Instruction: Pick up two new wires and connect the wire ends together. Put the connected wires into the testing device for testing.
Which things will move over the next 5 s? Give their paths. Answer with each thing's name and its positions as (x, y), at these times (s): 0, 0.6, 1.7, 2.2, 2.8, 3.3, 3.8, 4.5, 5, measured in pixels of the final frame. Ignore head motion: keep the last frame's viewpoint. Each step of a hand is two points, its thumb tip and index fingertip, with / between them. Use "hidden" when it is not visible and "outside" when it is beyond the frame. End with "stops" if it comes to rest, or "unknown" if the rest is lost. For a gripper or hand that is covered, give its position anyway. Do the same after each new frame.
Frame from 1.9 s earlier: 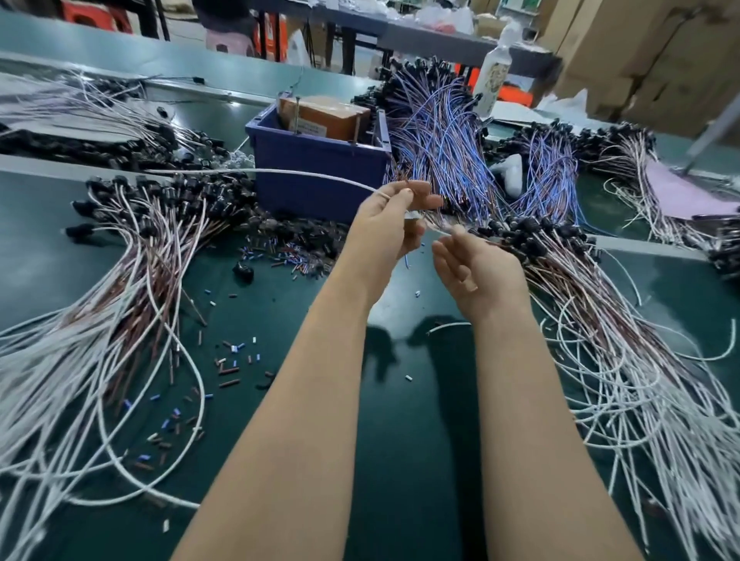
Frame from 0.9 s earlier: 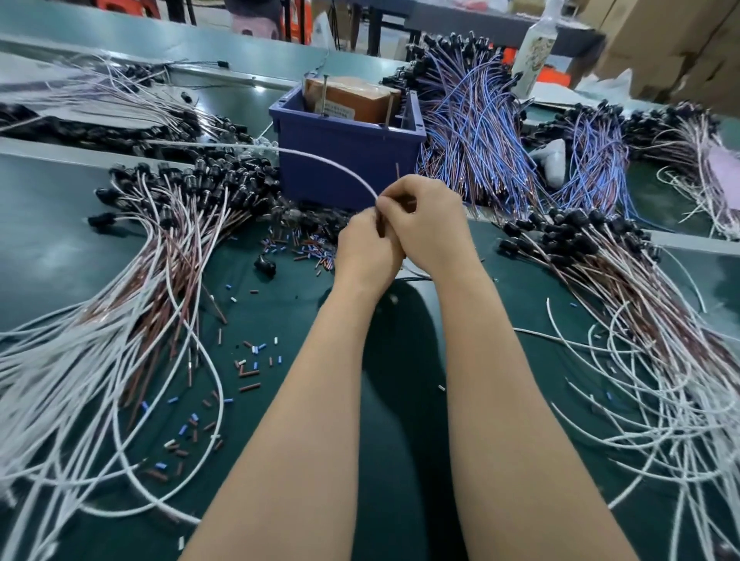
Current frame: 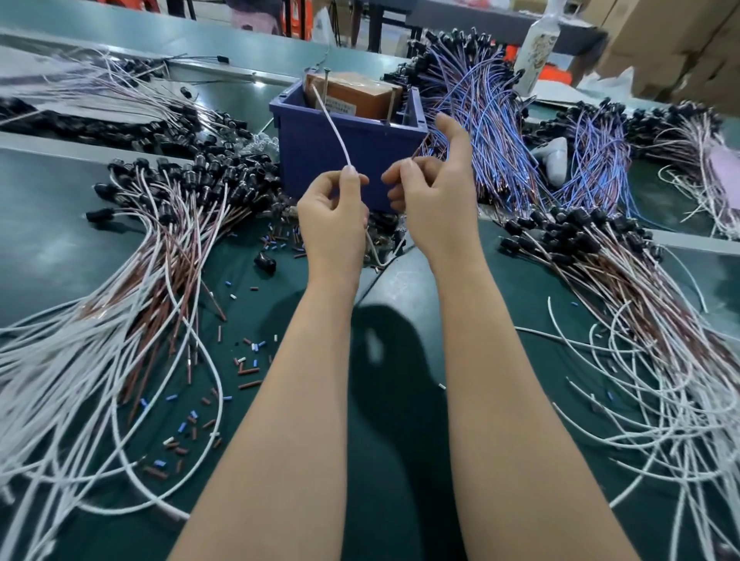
white and brown wire pair with black socket: (377, 257) (374, 284) (379, 286) (371, 250) (378, 253) (370, 178) (368, 245) (372, 217) (365, 196)
left hand: (348, 171)/(366, 186) (340, 189)/(350, 189) (346, 191)/(357, 192) (348, 185)/(359, 187) (336, 194)/(352, 197) (331, 188)/(345, 188) (321, 190)/(336, 193) (355, 185)/(366, 190) (358, 182)/(370, 191)
right hand: (413, 167)/(427, 127) (448, 161)/(448, 163) (391, 260)/(426, 257) (369, 214)/(382, 230) (415, 200)/(407, 192) (431, 135)/(405, 121) (434, 209)/(431, 203) (412, 181)/(411, 157) (412, 181)/(419, 153)

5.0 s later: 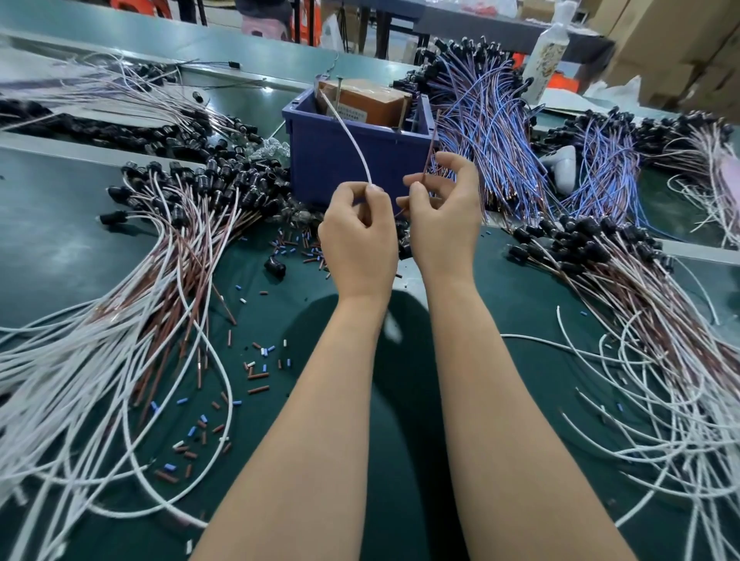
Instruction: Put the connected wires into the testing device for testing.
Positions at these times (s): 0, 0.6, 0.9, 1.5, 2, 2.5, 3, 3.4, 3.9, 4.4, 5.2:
white and brown wire pair with black socket: (376, 202) (385, 201) (400, 191) (388, 195) (386, 195) (393, 194) (397, 193) (394, 266) (388, 291) (533, 274) (705, 350)
small clear test bulb: hidden (320, 215) hidden hidden hidden (338, 210) hidden hidden hidden hidden hidden
left hand: (370, 189)/(381, 198) (376, 193)/(394, 198) (397, 193)/(409, 201) (382, 186)/(393, 194) (378, 188)/(389, 195) (387, 187)/(398, 193) (391, 186)/(402, 194) (357, 226)/(374, 238) (357, 271)/(365, 284) (540, 94)/(538, 136) (700, 318)/(707, 323)
right hand: (422, 189)/(431, 161) (418, 190)/(408, 164) (419, 197)/(409, 167) (420, 201)/(412, 167) (419, 200)/(409, 168) (421, 200)/(409, 168) (424, 195)/(414, 171) (386, 255)/(392, 269) (367, 268)/(378, 285) (533, 134)/(526, 144) (732, 351)/(705, 336)

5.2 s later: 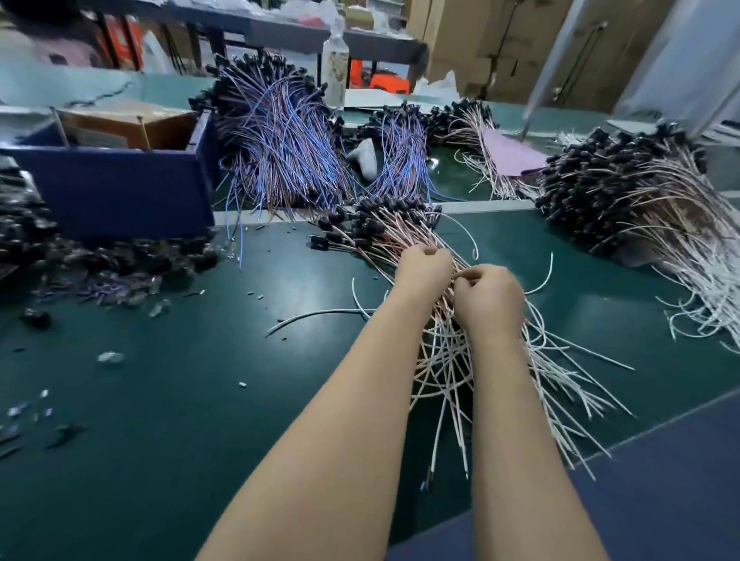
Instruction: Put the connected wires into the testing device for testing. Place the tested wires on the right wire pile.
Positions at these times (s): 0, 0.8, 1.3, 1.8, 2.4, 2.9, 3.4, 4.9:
white and brown wire pair with black socket: hidden hidden hidden outside (175, 180) (153, 245) (137, 260) (154, 271)
left hand: (440, 260)/(450, 263) outside outside outside (120, 140)/(145, 143) (84, 93)/(107, 119) (42, 155)/(69, 175) (90, 195)/(117, 207)
right hand: (467, 278)/(456, 273) outside unknown

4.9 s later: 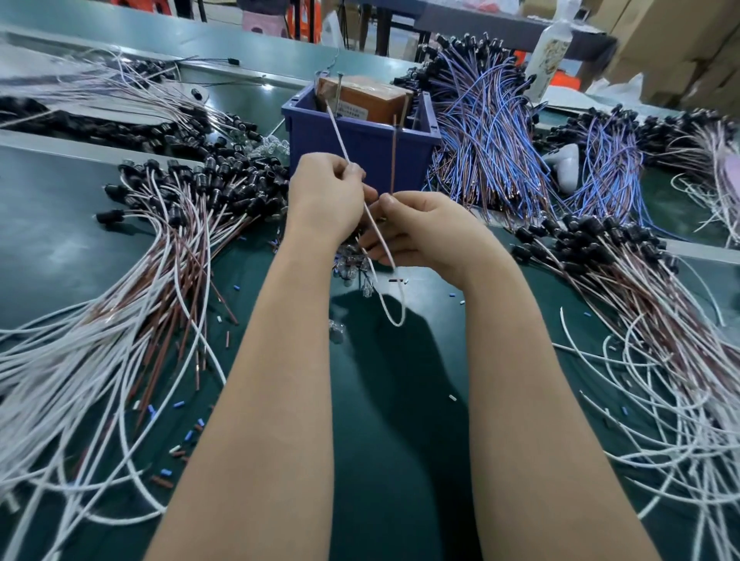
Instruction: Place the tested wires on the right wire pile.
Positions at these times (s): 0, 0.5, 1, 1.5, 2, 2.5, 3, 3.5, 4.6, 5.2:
white and brown wire pair with black socket: (382, 249) (386, 234) (378, 243) (370, 246) (375, 235) (375, 236) (376, 235) (378, 236) (375, 327) (532, 276)
left hand: (351, 164)/(369, 179) (324, 166)/(329, 152) (323, 161)/(331, 150) (324, 161)/(336, 144) (329, 160)/(340, 144) (330, 160)/(343, 144) (335, 159)/(348, 145) (343, 158)/(355, 146) (339, 248)/(346, 255) (525, 110)/(507, 141)
right hand: (379, 197)/(359, 219) (410, 191)/(411, 186) (426, 210)/(412, 206) (416, 209)/(398, 202) (421, 186)/(416, 156) (421, 190)/(412, 160) (417, 189)/(409, 156) (420, 188)/(416, 154) (371, 277)/(388, 276) (521, 151)/(504, 151)

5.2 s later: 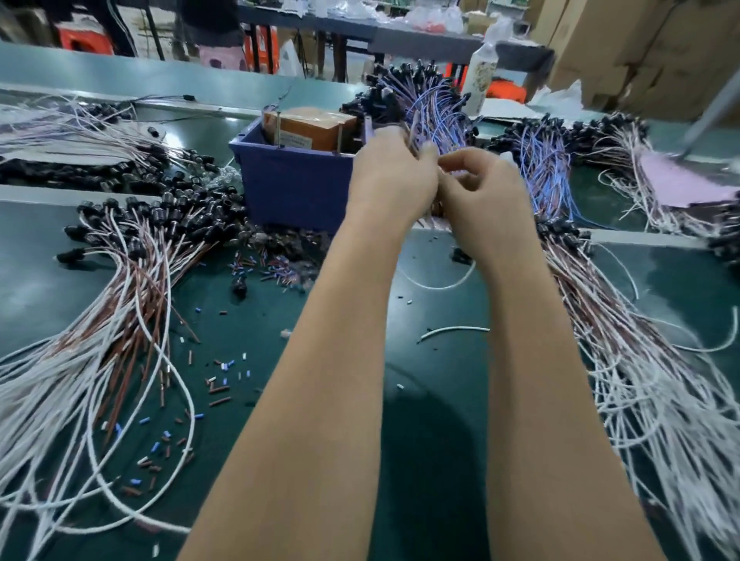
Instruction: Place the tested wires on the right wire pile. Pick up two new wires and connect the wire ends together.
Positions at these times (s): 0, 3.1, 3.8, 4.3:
white and brown wire pair with black socket: hidden (375, 176) (383, 200) (372, 220)
left hand: (430, 134)/(423, 160) (350, 145)/(372, 160) (340, 123)/(359, 173) (350, 173)/(364, 206)
right hand: (431, 168)/(419, 169) (417, 196)/(405, 191) (390, 180)/(375, 186) (375, 173)/(359, 183)

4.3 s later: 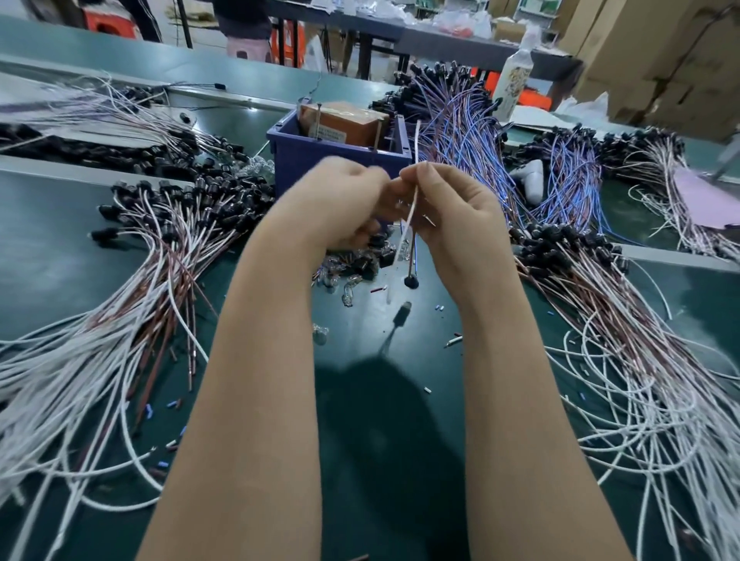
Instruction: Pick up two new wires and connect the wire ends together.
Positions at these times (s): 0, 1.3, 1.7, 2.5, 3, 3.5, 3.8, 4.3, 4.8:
white and brown wire pair with black socket: (408, 220) (347, 263) (340, 282) (342, 272) (347, 273) (347, 274) (325, 286) (328, 299) (357, 245)
left hand: (390, 170)/(401, 205) (299, 158)/(304, 150) (295, 170)/(300, 150) (309, 171)/(314, 155) (312, 171)/(318, 154) (312, 170)/(318, 154) (328, 182)/(340, 177) (331, 197)/(342, 191) (373, 151)/(402, 150)
right hand: (416, 172)/(401, 181) (403, 198)/(383, 205) (390, 203)/(394, 170) (385, 199)/(378, 176) (386, 198)/(380, 172) (388, 201)/(379, 175) (375, 249)/(354, 255) (325, 296)/(339, 295) (380, 220)/(378, 219)

